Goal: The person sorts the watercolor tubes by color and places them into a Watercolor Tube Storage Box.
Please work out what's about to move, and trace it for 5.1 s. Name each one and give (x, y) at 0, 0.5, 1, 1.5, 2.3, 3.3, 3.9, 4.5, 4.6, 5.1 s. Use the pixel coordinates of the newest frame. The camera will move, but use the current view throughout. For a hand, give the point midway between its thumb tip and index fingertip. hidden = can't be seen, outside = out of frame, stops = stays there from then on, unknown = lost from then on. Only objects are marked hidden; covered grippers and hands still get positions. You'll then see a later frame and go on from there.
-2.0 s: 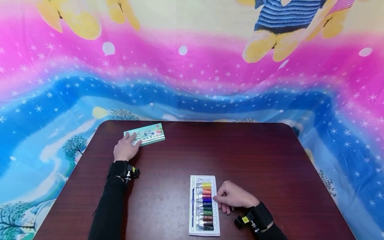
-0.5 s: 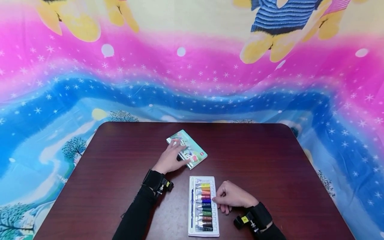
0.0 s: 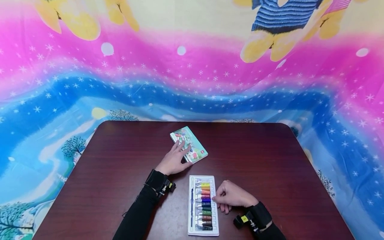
green watercolor box sleeve: (189, 145) (198, 145) (202, 148) (202, 148) (202, 149) (198, 150) stops
white tray of watercolor tubes: (203, 205) (203, 205) (203, 205) (204, 200) (205, 195) (212, 192) (210, 192) (206, 193) (206, 191) (207, 185)
left hand: (192, 155) (194, 159) (196, 161) (196, 162) (197, 163) (195, 165) (196, 161) (196, 163) stops
right hand: (216, 205) (216, 205) (216, 204) (216, 195) (216, 188) (221, 182) (217, 192) (215, 196) (216, 194) (219, 188)

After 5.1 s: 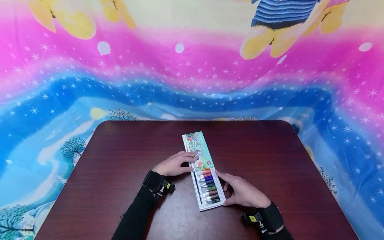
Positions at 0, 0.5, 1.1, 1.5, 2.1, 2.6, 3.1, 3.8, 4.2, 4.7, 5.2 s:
green watercolor box sleeve: (197, 151) (191, 149) (190, 150) (192, 154) (199, 158) (206, 162) (211, 166) stops
white tray of watercolor tubes: (208, 185) (213, 176) (214, 174) (216, 173) (221, 176) (226, 179) hidden hidden hidden hidden hidden
left hand: (196, 165) (192, 158) (180, 147) (182, 149) (187, 153) (193, 157) (199, 160) (199, 161) (198, 161) (198, 160) (195, 161)
right hand: (220, 187) (234, 178) (224, 180) (224, 180) (224, 179) (224, 176) (222, 176) (222, 176) (222, 176) (222, 177) (225, 173)

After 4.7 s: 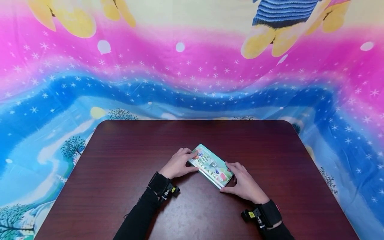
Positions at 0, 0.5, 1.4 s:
green watercolor box sleeve: (211, 166) (209, 164) (202, 153)
left hand: (199, 160) (195, 161) (188, 158)
right hand: (223, 176) (225, 173) (218, 154)

